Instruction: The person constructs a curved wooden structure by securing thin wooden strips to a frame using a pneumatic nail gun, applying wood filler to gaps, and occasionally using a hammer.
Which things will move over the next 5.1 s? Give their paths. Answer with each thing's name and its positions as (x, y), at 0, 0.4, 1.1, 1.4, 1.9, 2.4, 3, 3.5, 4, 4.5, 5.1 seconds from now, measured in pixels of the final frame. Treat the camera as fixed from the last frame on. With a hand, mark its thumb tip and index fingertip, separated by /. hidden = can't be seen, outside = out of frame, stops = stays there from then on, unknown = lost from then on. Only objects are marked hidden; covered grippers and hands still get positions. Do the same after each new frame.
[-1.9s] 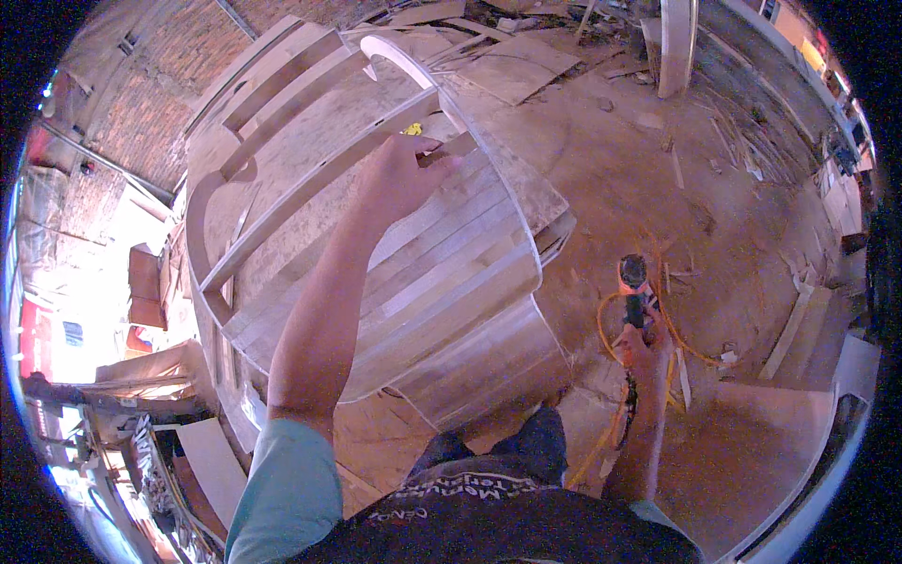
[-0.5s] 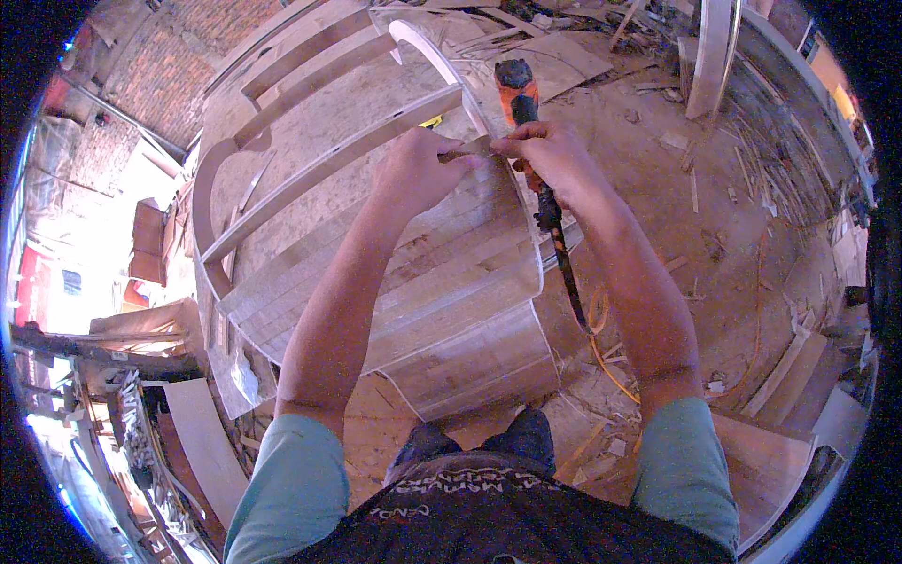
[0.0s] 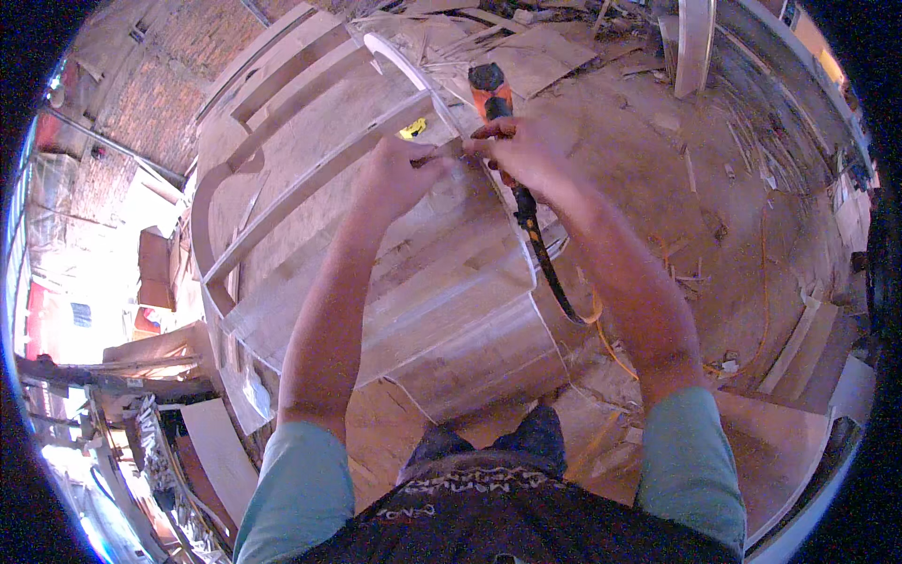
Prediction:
orange pneumatic nail gun: (496, 110) (592, 145) (545, 143) (539, 138) (539, 139) (538, 137) (545, 145) (614, 168) (553, 63) (460, 61) (461, 63)
left hand: (448, 168)/(441, 160) (442, 168)/(433, 159) (433, 173)/(422, 159) (435, 175)/(422, 166) (435, 172)/(423, 162) (438, 173)/(425, 157) (434, 173)/(414, 163) (350, 236)/(339, 225) (360, 231)/(358, 228) (378, 222)/(367, 224) (381, 225)/(374, 220)
right hand: (475, 146)/(484, 133) (568, 168)/(586, 138) (548, 142)/(536, 161) (540, 137)/(530, 157) (541, 135)/(533, 156) (538, 131)/(529, 154) (545, 143)/(544, 155) (614, 188)/(624, 153) (545, 90)/(555, 43) (466, 72)/(476, 34) (469, 75)/(480, 39)

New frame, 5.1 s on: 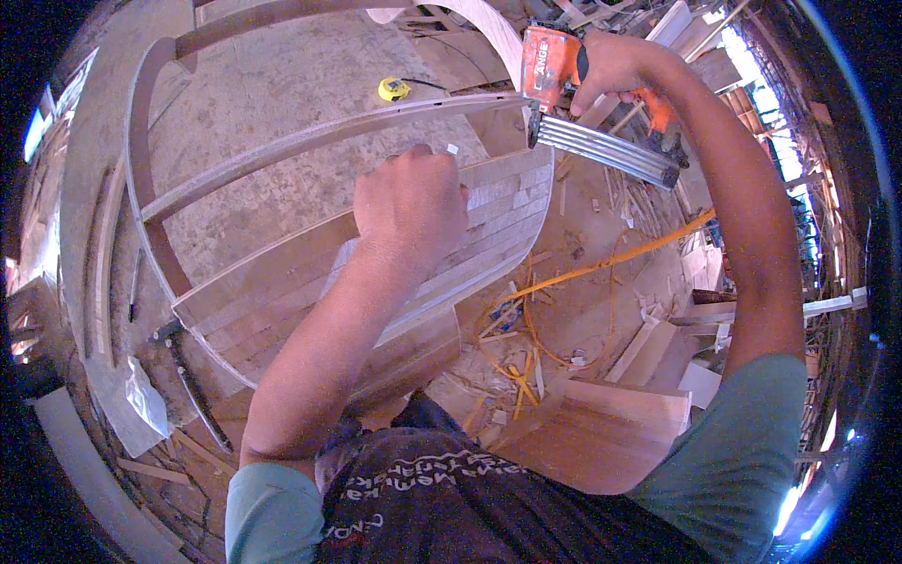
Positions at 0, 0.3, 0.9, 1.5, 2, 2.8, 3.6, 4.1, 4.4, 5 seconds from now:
orange pneumatic nail gun: (575, 93) (574, 95) (578, 95) (558, 91) (557, 92) (534, 80) (506, 87) (536, 82) (543, 114) (628, 310)
left hand: (454, 201)/(431, 190) (454, 199)/(433, 190) (451, 198)/(434, 189) (441, 194)/(426, 184) (439, 202)/(425, 191) (352, 236)/(336, 224) (343, 239)/(335, 224) (314, 246)/(294, 238) (278, 255)/(264, 243) (270, 248)/(246, 218)
right hand: (584, 110)/(601, 88) (583, 113)/(599, 87) (584, 113)/(602, 91) (562, 115)/(589, 92) (570, 114)/(590, 93) (545, 118)/(573, 82) (521, 123)/(539, 77) (533, 112)/(547, 75) (535, 149)/(553, 105) (615, 334)/(631, 270)

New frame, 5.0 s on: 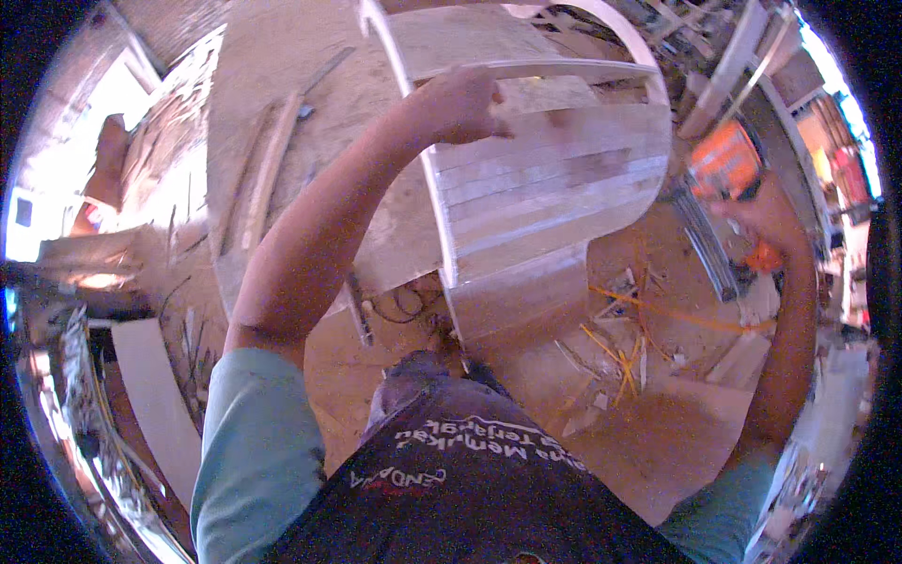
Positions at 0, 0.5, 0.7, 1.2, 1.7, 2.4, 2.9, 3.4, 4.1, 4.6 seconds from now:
orange pneumatic nail gun: (723, 195) (637, 316) (596, 318) (337, 239) (359, 188) (339, 185) stops
hammer with dark handle: (357, 310) (357, 310) (357, 310) (357, 310) (357, 310) (357, 263) (418, 201) (420, 198) (456, 220) (460, 218)
left hand: (495, 127)/(475, 110) (400, 139)/(427, 108) (413, 133)/(436, 100) (292, 116)/(305, 71) (256, 201)/(256, 159) (344, 101)/(353, 67) (445, 80)/(446, 50) (445, 83)/(440, 79) (449, 95)/(435, 84) (466, 140)/(477, 65)
right hand: (717, 209)/(721, 171) (631, 313)/(638, 299) (596, 335)/(602, 329) (362, 272)/(375, 223) (355, 210)/(353, 186) (360, 287)/(369, 263) (424, 232)/(442, 201) (422, 229)/(442, 199) (459, 242)/(475, 216) (451, 229)/(465, 217)

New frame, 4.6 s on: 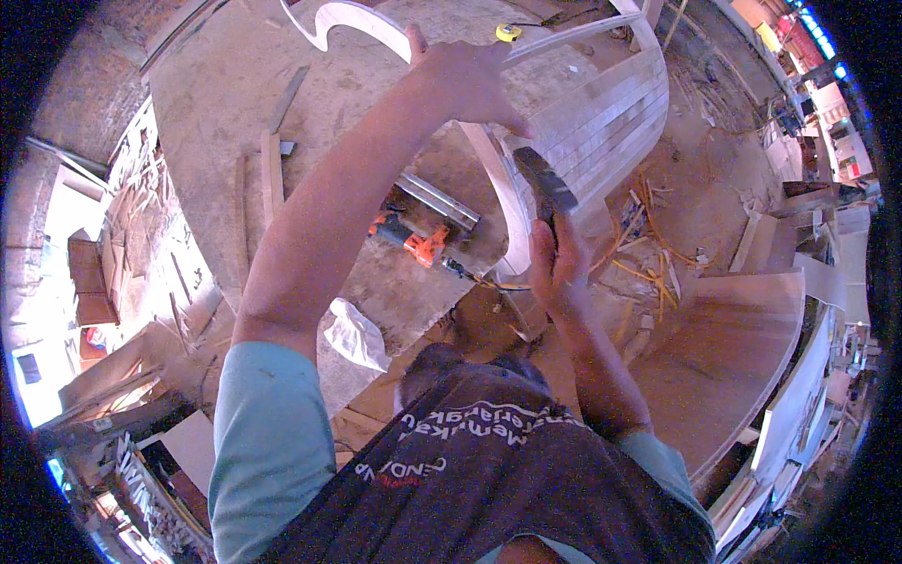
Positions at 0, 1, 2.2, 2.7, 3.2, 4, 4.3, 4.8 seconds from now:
orange pneumatic nail gun: (414, 221) (414, 221) (414, 221) (414, 221) (414, 221) (392, 220) (548, 312) (773, 251)
hammer with dark handle: (547, 214) (507, 231) (550, 225) (448, 318) (404, 296) (416, 304) stops
left hand: (521, 132)/(496, 49) (522, 139)/(497, 50) (514, 98)/(489, 23) (306, 241)/(289, 232) (304, 290)/(295, 282) (271, 281)/(261, 273) (344, 206)/(332, 188) (545, 119)/(526, 104)
right hand: (531, 226)/(536, 208) (516, 248)/(513, 203) (549, 244)/(552, 207) (454, 331)/(446, 307) (413, 291)/(408, 273) (414, 251)/(415, 220) (523, 339)/(521, 287) (738, 285)/(753, 256)

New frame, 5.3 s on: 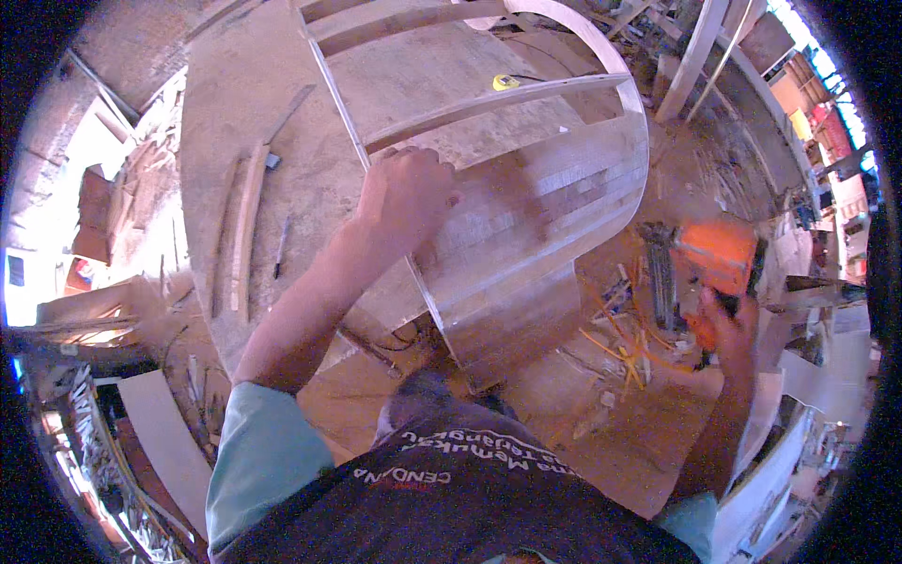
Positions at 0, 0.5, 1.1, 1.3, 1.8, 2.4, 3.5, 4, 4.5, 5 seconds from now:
orange pneumatic nail gun: (705, 275) (583, 67) (544, 88) (547, 90) (554, 94) (539, 93) (592, 361) (446, 438) (275, 287) (308, 296)
hammer with dark handle: (366, 350) (366, 350) (366, 350) (366, 350) (366, 350) (366, 350) (366, 350) (366, 350) (366, 350) (331, 310)
left hand: (447, 200)/(431, 190) (439, 199)/(437, 195) (442, 202)/(440, 194) (442, 201)/(440, 196) (442, 203)/(441, 196) (374, 200)/(349, 149) (377, 215)/(377, 187) (292, 337)/(289, 320) (252, 364)/(250, 350) (217, 303)/(216, 289)
right hand: (706, 290)/(711, 281) (580, 79)/(596, 56) (554, 105)/(565, 70) (556, 113)/(572, 65) (565, 116)/(579, 66) (544, 119)/(565, 72) (585, 359)/(596, 336) (474, 416)/(471, 388) (338, 282)/(341, 252) (335, 327)/(342, 314)

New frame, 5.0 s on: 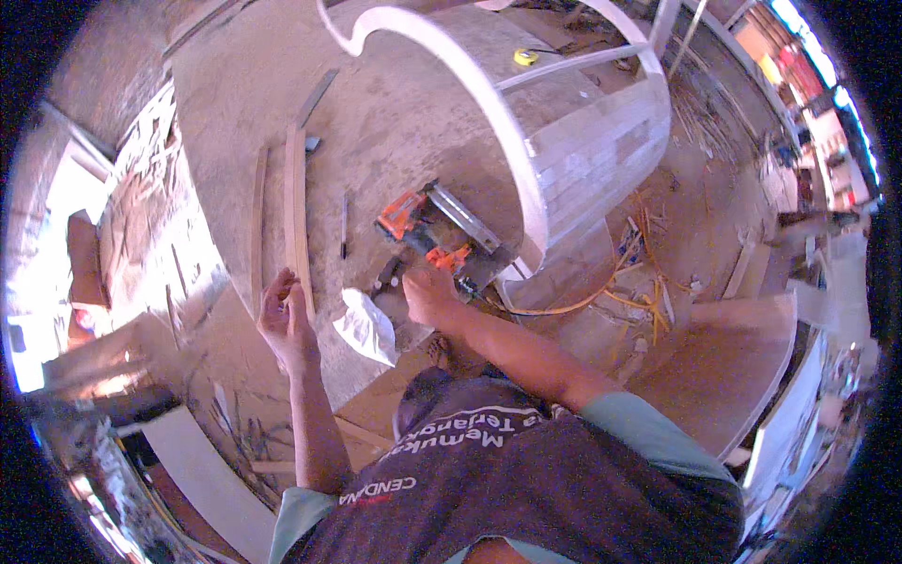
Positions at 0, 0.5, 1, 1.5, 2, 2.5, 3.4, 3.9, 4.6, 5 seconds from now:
hammer with dark handle: (407, 282) (564, 259) (571, 187) (568, 188) (577, 190) (573, 197) (563, 218) (495, 293) (414, 301) (414, 301)
left hand: (294, 287)/(287, 273) (414, 160)/(401, 154) (521, 136)/(506, 135) (520, 141)/(505, 140) (519, 140)/(504, 137) (511, 127)/(508, 131) (516, 139)/(508, 141) (424, 168)/(417, 162) (274, 326)/(277, 322) (299, 305)/(297, 299)
right hand: (413, 300)/(417, 285) (533, 261)/(536, 255) (555, 193)/(565, 174) (559, 193)/(570, 177) (560, 196)/(571, 181) (562, 200)/(573, 184) (554, 221)/(557, 212) (501, 299)/(490, 277) (432, 260)/(437, 238) (447, 260)/(451, 225)

